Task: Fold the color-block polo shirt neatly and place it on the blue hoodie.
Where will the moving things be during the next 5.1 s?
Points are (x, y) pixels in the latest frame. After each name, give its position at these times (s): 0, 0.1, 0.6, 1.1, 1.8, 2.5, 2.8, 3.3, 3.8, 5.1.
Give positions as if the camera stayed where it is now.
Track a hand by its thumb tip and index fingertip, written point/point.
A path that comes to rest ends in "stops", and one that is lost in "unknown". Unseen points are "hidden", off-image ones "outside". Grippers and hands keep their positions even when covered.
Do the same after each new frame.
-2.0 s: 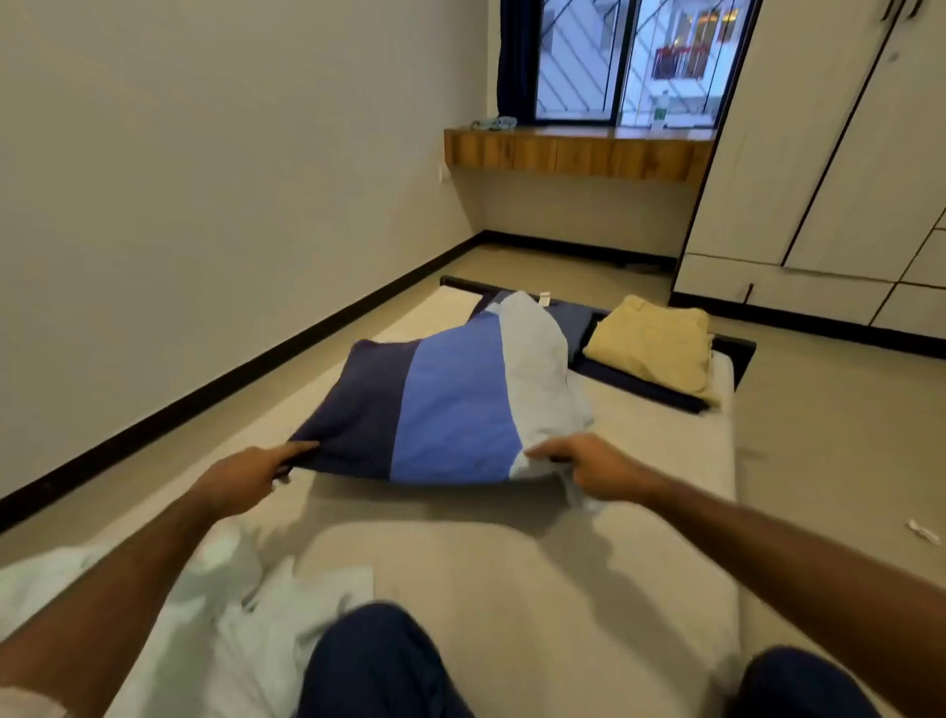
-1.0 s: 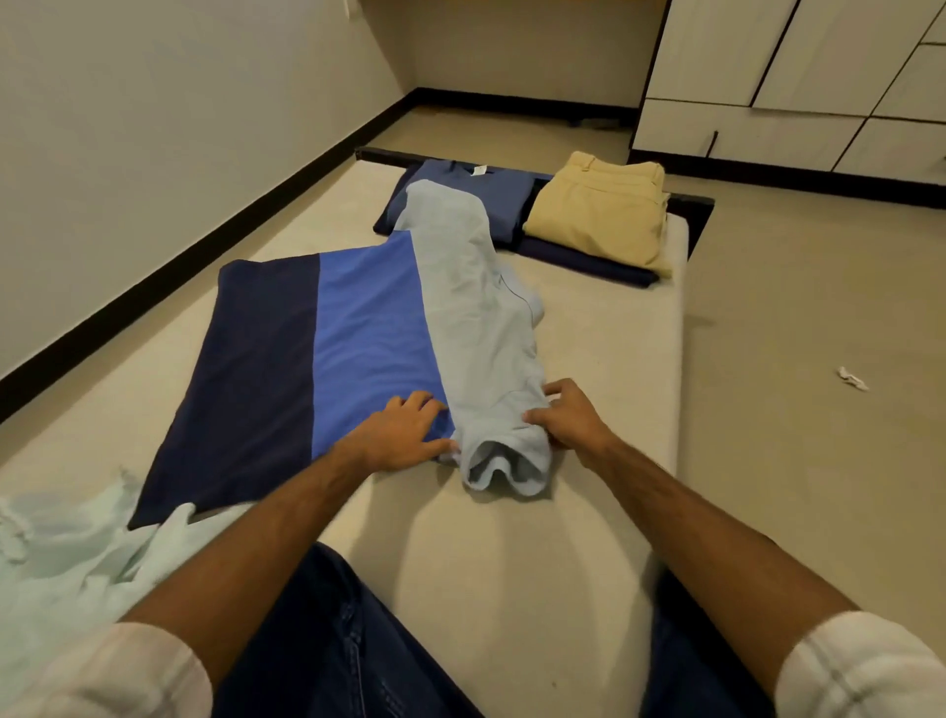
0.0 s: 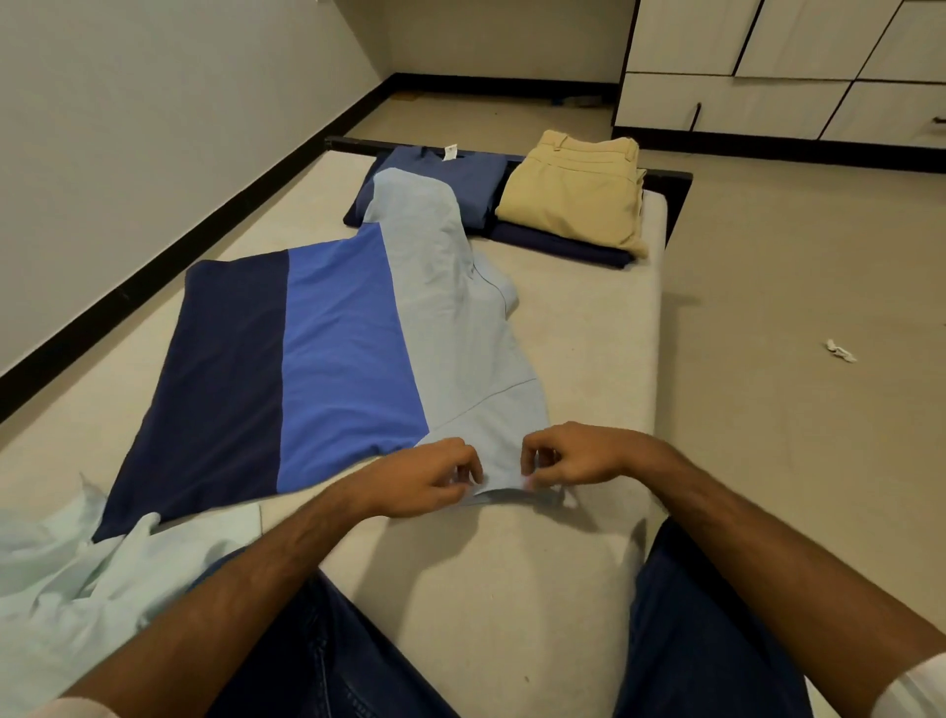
color-block polo shirt: (352, 352) (351, 350) (347, 335) (344, 336) (338, 347) (315, 352) (327, 351) (338, 326) (319, 319) (318, 319)
left hand: (465, 484)/(478, 477) (449, 452)/(462, 451) (468, 360)/(444, 332) (456, 359)/(448, 333) (209, 510)/(244, 447) (197, 508)/(184, 515) (204, 455)/(203, 432) (194, 353)/(180, 370) (146, 335)/(136, 335) (180, 364)/(180, 363)
right hand: (526, 483)/(531, 475) (519, 430)/(528, 433) (501, 293)/(518, 301) (519, 314)/(541, 296) (421, 463)/(386, 424) (368, 471)/(358, 448) (280, 450)/(285, 403) (230, 349)/(235, 339) (204, 307)/(205, 298) (187, 282)/(203, 264)

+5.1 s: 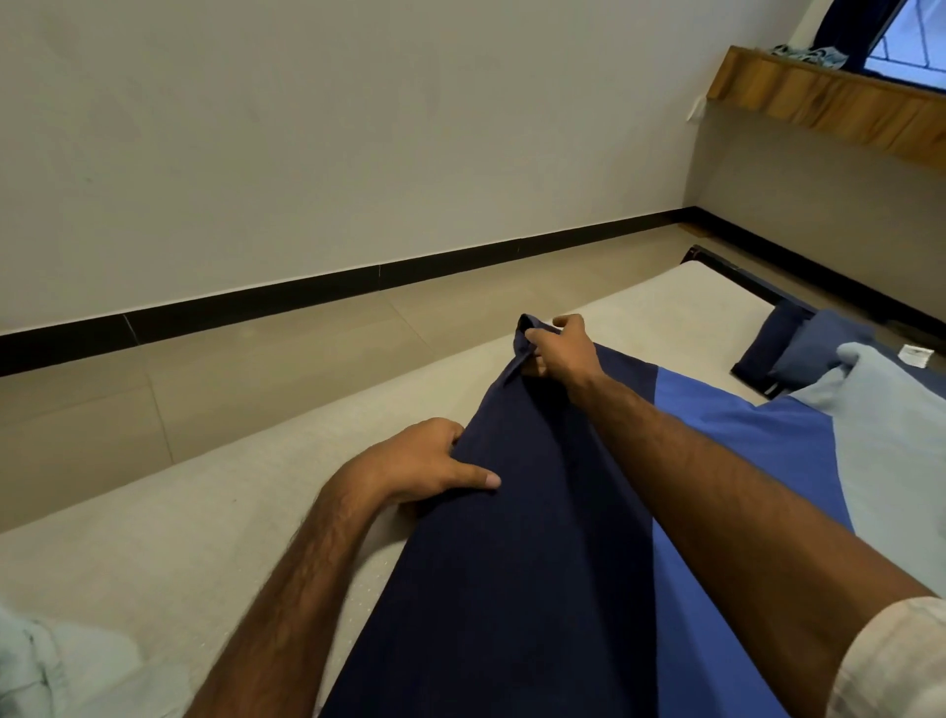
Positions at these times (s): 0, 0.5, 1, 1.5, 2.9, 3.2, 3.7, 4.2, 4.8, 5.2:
color-block polo shirt: (739, 540) (742, 536) (743, 537) (741, 540) (787, 619) (878, 705) outside outside outside outside
left hand: (502, 473)/(487, 458) (513, 434)/(519, 395) (514, 438)/(521, 407) (528, 449)/(539, 412) (490, 494)/(459, 514) (390, 687)/(356, 686) outside outside outside outside
right hand: (531, 340)/(551, 325) (535, 341)/(536, 344) (533, 349)/(548, 347) (509, 348)/(543, 341) (467, 444)/(485, 395) (427, 583)/(447, 492) outside outside outside outside

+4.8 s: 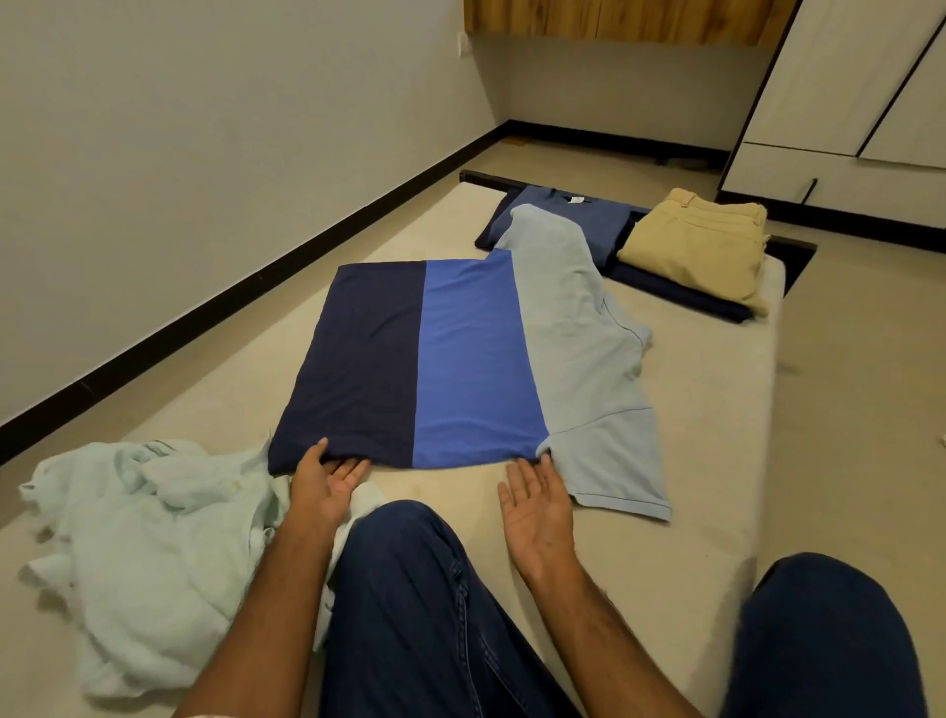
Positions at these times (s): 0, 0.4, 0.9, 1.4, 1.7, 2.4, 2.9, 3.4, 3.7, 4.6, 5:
color-block polo shirt: (470, 355) (475, 355) (474, 353) (473, 381) (473, 382) (467, 338) (479, 336) (484, 338) (481, 346) (481, 358) (476, 357)
left hand: (330, 441)/(333, 443) (314, 424)/(307, 422) (272, 431)/(281, 436) (234, 459)/(227, 476) (259, 436)/(263, 435) (357, 332)/(342, 317) (409, 408)/(436, 368) (379, 397)/(395, 351) (378, 418)/(384, 367) (325, 395)/(309, 408) (327, 386)/(306, 379)
right hand: (545, 460)/(536, 458) (567, 431)/(564, 433) (612, 441)/(616, 438) (625, 462)/(641, 453) (619, 447)/(636, 437) (542, 310)/(577, 294) (605, 376)/(620, 355) (645, 374)/(643, 366) (650, 374)/(646, 368) (523, 416)/(519, 384) (489, 416)/(488, 381)

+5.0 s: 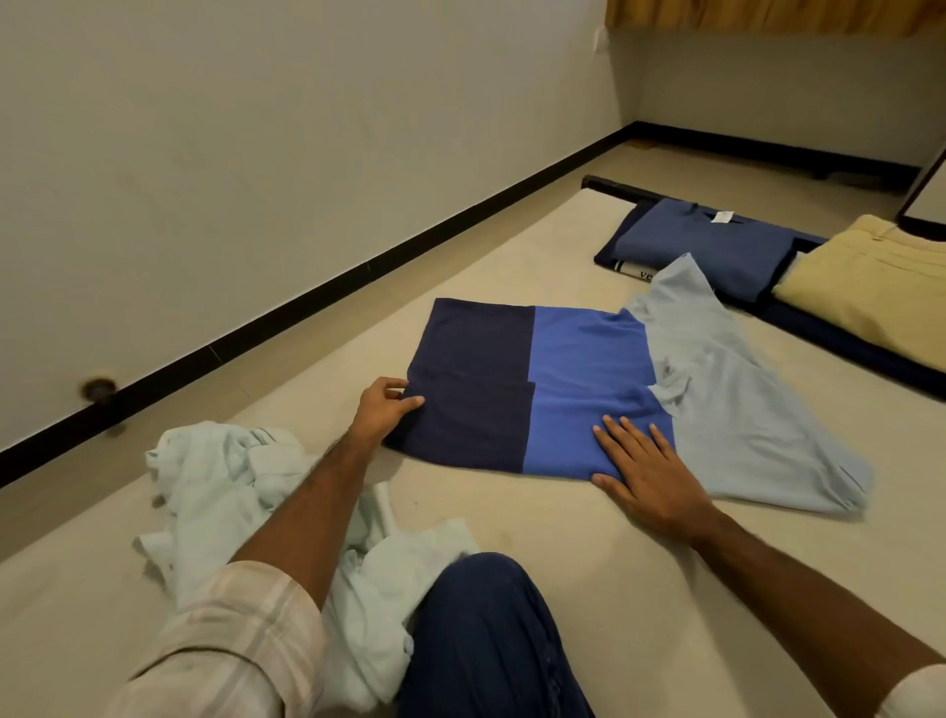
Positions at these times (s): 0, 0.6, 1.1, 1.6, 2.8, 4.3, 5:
left hand: (424, 400)/(404, 388) (421, 409)/(414, 370) (420, 367)/(410, 374) (407, 430)/(388, 442) (675, 377)/(665, 356) (597, 381)/(586, 351) (463, 314)/(473, 307)
right hand: (599, 471)/(598, 424) (595, 468)/(600, 428) (594, 468)/(601, 432) (592, 474)/(599, 424) (729, 372)/(737, 359) (658, 407)/(662, 376) (639, 321)/(646, 309)

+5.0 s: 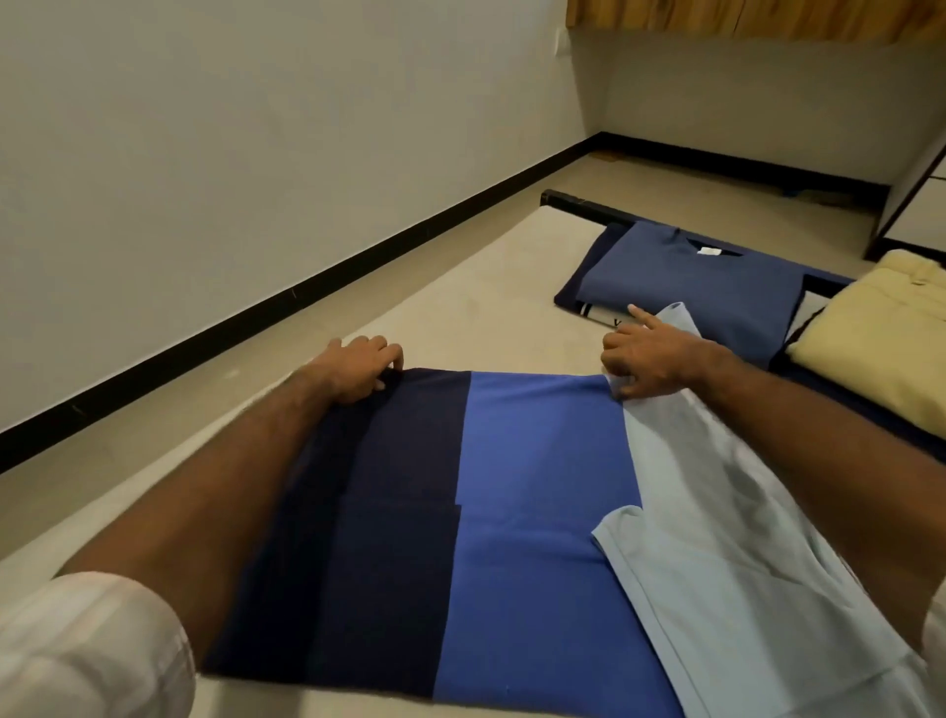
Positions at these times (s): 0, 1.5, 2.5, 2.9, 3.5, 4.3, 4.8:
color-block polo shirt: (540, 518) (534, 571) (570, 579) (550, 564) (551, 565) (558, 568) (547, 569)
left hand: (375, 381)/(391, 369) (488, 498)/(505, 480) (684, 533)/(649, 533) (648, 477)/(631, 497) (643, 469)/(617, 478) (269, 466)/(254, 513) (317, 479)/(308, 492)
right hand: (616, 391)/(625, 375) (763, 600)/(743, 544) (810, 528)/(803, 521) (775, 503)/(770, 474) (705, 552)/(691, 489) (359, 589)/(397, 489) (356, 578)/(394, 495)

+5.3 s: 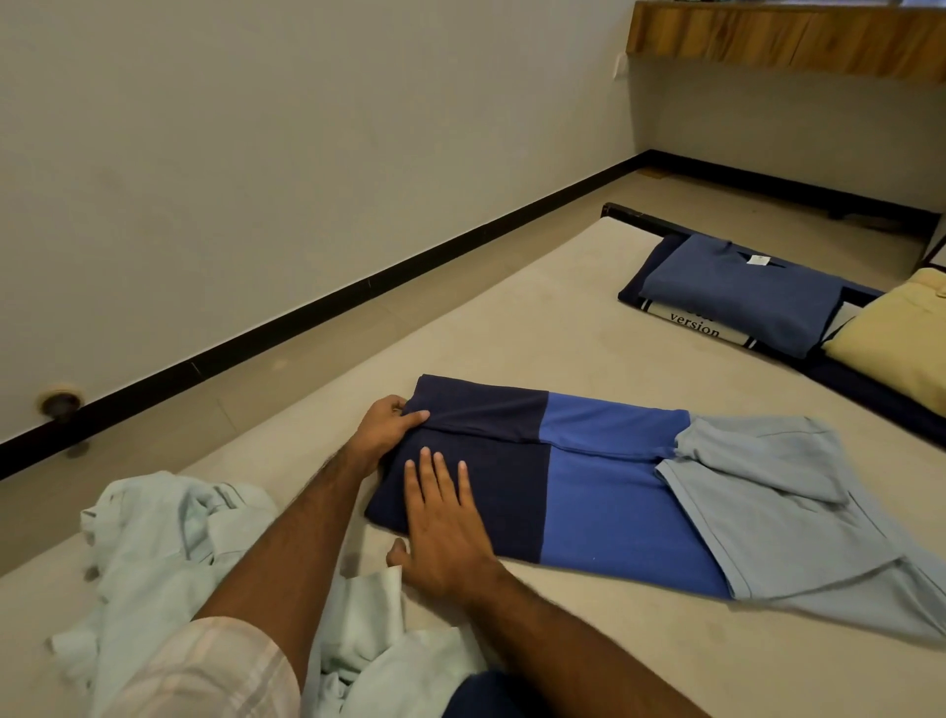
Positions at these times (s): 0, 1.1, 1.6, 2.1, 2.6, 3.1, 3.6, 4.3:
color-block polo shirt: (621, 489) (699, 503) (714, 506) (699, 501) (706, 502) (713, 507) (735, 510) (736, 418)
left hand: (429, 414)/(419, 417) (630, 410)/(613, 406) (674, 418)/(645, 428) (575, 418)/(545, 440) (577, 417)/(574, 433) (685, 372)/(689, 389) (679, 455)/(629, 440) (809, 391)/(806, 350)
right hand: (390, 537)/(409, 459) (648, 512)/(652, 462) (701, 546)/(696, 510) (626, 460)/(654, 422) (642, 460)/(657, 423) (696, 400)/(664, 401) (793, 472)/(789, 460) (865, 363)/(777, 387)

